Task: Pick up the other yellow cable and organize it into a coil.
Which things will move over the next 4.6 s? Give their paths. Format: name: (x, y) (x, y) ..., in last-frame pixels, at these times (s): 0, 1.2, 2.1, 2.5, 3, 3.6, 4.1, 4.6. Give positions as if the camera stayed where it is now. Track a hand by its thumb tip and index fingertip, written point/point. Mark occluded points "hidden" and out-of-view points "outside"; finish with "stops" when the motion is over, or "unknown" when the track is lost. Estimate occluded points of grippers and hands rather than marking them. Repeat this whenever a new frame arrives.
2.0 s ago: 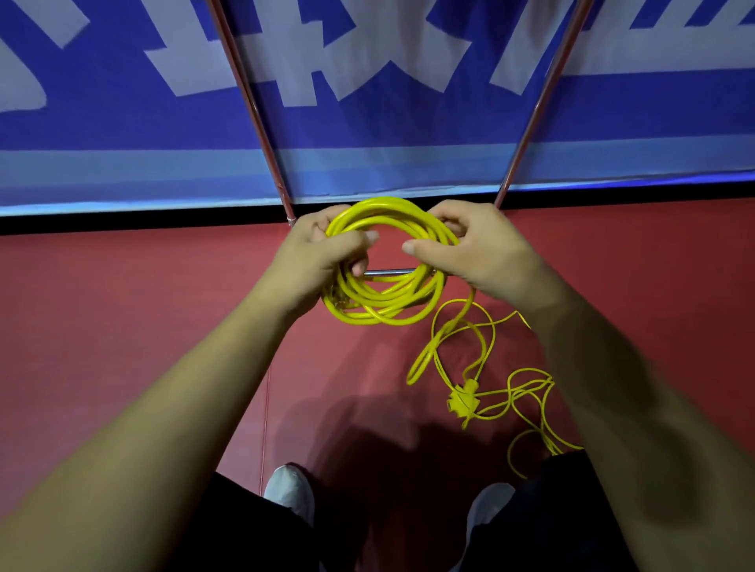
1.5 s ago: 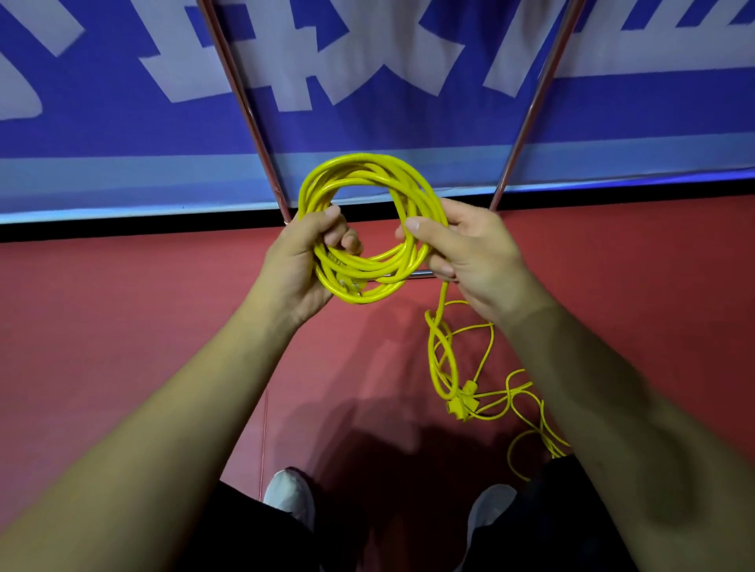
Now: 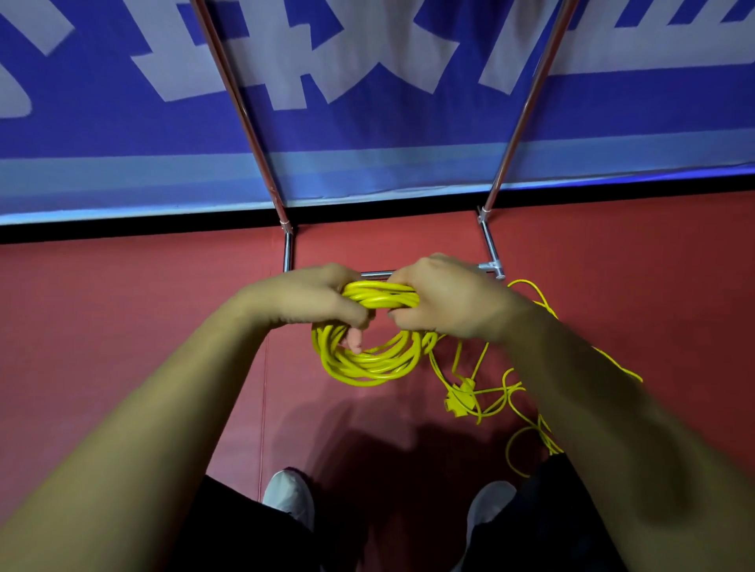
yellow extension cable: (373, 333) (352, 201) (390, 287) (385, 311) (373, 252) (332, 208) (310, 222) (338, 237)
left hand: (361, 330)/(366, 321) (323, 196)/(302, 208) (371, 294)/(386, 267) (387, 313)/(390, 309) (359, 251)/(354, 251) (306, 183)/(329, 179) (296, 176)/(300, 203) (376, 262)/(343, 258)
right hand: (393, 311)/(404, 304) (419, 220)/(424, 229) (421, 269)/(400, 243) (406, 285)/(398, 259) (440, 214)/(433, 213) (400, 259)/(389, 274) (357, 328)/(340, 311) (389, 318)/(357, 297)

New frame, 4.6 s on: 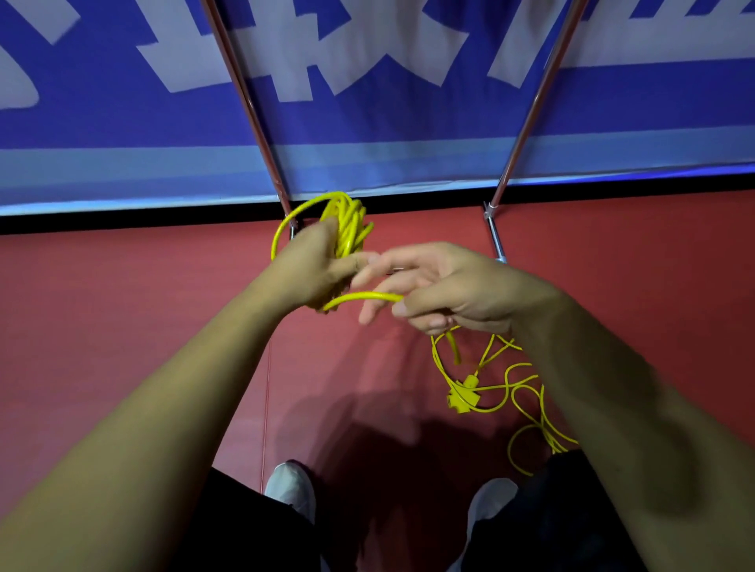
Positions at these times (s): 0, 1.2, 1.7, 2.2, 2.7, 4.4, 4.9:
yellow extension cable: (342, 230) (365, 267) (344, 225) (314, 200) (298, 208) (348, 253) (311, 207)
left hand: (381, 256)/(347, 252) (352, 249)/(349, 258) (313, 198)/(317, 215) (281, 169)/(282, 194) (277, 158)/(285, 186) (323, 235)/(338, 238) (275, 188)/(286, 191)
right hand: (393, 313)/(361, 291) (436, 208)/(433, 210) (432, 228)/(417, 231) (393, 268)/(392, 286) (352, 317)/(335, 303) (435, 219)/(425, 224) (398, 276)/(381, 278)

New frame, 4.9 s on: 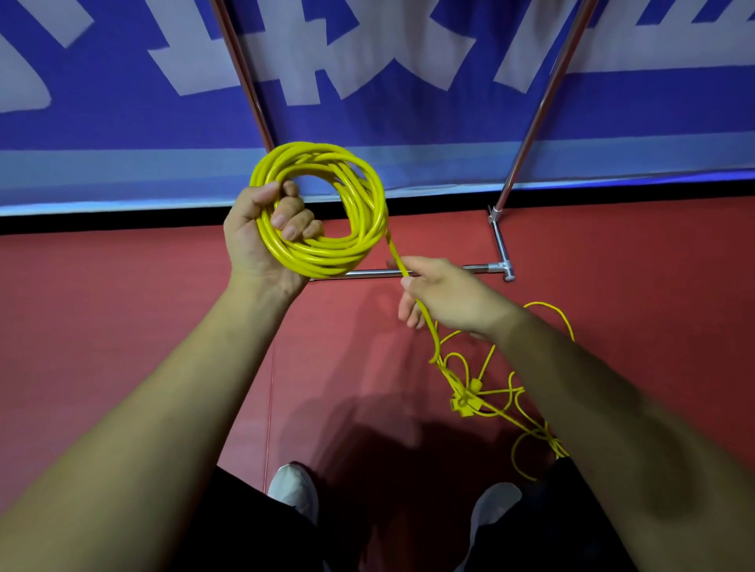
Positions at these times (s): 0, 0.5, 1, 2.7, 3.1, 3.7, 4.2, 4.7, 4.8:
yellow extension cable: (321, 210) (318, 215) (324, 222) (347, 233) (352, 228) (402, 272) (397, 283) (395, 249) (403, 261)
left hand: (286, 191)/(296, 195) (300, 171)/(299, 189) (355, 210)/(336, 219) unknown
right hand: (405, 279)/(389, 281) (361, 327)/(345, 309) (375, 309)/(365, 313) (390, 224)/(383, 250) (383, 257)/(384, 247) (434, 273)/(422, 251) (428, 277)/(424, 261) (428, 255)/(435, 251) (439, 255)/(446, 254)

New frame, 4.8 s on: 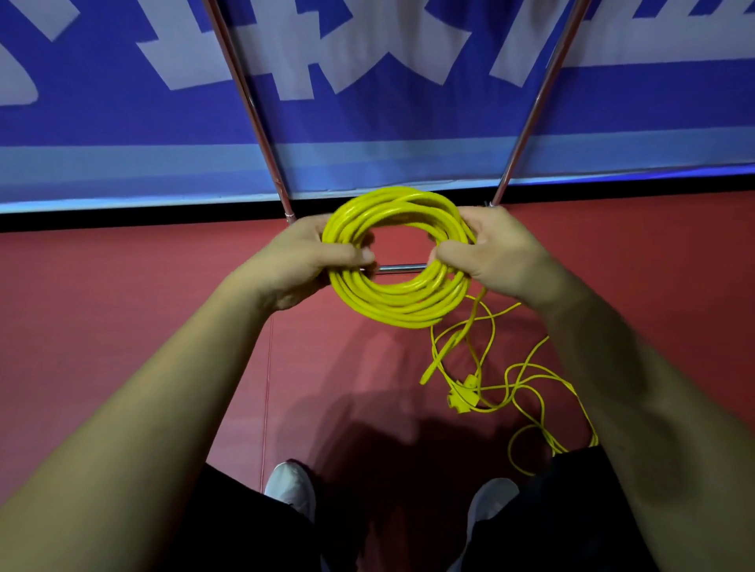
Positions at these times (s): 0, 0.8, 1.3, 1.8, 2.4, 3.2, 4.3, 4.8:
yellow extension cable: (398, 257) (378, 287) (351, 214) (308, 216) (317, 226) (365, 274) (365, 238) (329, 201)
left hand: (371, 262)/(369, 247) (361, 266)/(362, 272) (324, 188)/(325, 179) (278, 176)/(281, 179) (324, 203)/(327, 193) (399, 247)/(391, 266) (351, 218)/(334, 226) (280, 163)/(295, 176)
right hand: (434, 252)/(442, 251) (396, 240)/(399, 236) (426, 252)/(418, 263) (392, 289)/(377, 274) (367, 315)/(363, 321) (421, 241)/(412, 242) (447, 213)/(433, 219) (406, 257)/(389, 268)

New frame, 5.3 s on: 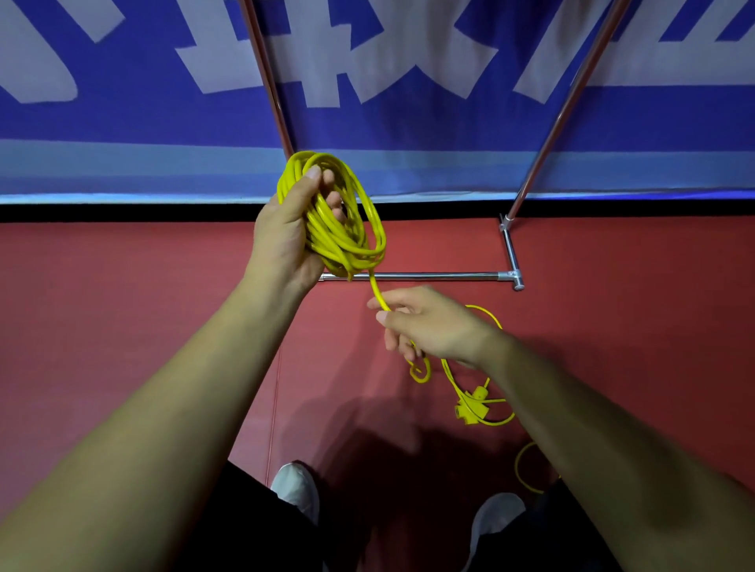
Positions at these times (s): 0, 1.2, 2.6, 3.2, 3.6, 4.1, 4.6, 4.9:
yellow extension cable: (336, 217) (392, 276) (382, 243) (342, 220) (334, 222) (336, 230) (373, 248) (388, 302)
left hand: (321, 172)/(327, 177) (425, 308)/(400, 282) (353, 199)/(373, 214) (303, 174)/(307, 186) (335, 190)/(335, 185) (352, 202)/(336, 193) (402, 264)/(381, 240) (420, 316)/(406, 287)
right hand: (380, 313)/(367, 314) (424, 254)/(449, 249) (465, 227)/(456, 245) (426, 292)/(406, 292) (383, 313)/(371, 313) (382, 329)/(367, 325) (425, 281)/(401, 247) (433, 280)/(415, 243)

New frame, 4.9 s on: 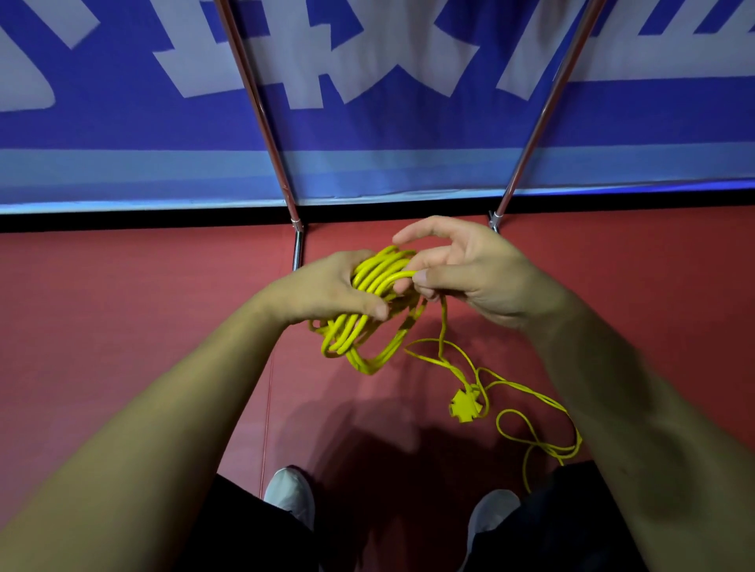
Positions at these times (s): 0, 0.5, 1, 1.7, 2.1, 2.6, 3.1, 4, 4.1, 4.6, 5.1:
yellow extension cable: (370, 304) (373, 286) (373, 286) (399, 273) (396, 283) (385, 245) (401, 277) (394, 257) (396, 256) (352, 249) (372, 246)
left hand: (402, 318)/(388, 288) (369, 287)/(372, 269) (350, 269)/(355, 262) (366, 280)/(373, 251) (369, 273)/(383, 243) (358, 230)/(358, 195) (375, 284)/(379, 229) (367, 272)/(370, 250) (371, 270)/(374, 246) (336, 262)/(330, 244) (342, 264)/(352, 238)
right hand: (415, 280)/(396, 244) (433, 271)/(437, 272) (422, 224)/(406, 251) (417, 274)/(421, 253) (401, 278)/(412, 247) (420, 262)/(418, 227) (432, 270)/(429, 250) (423, 242)/(429, 223) (432, 234)/(436, 230) (471, 281)/(452, 274) (400, 253)/(416, 216)

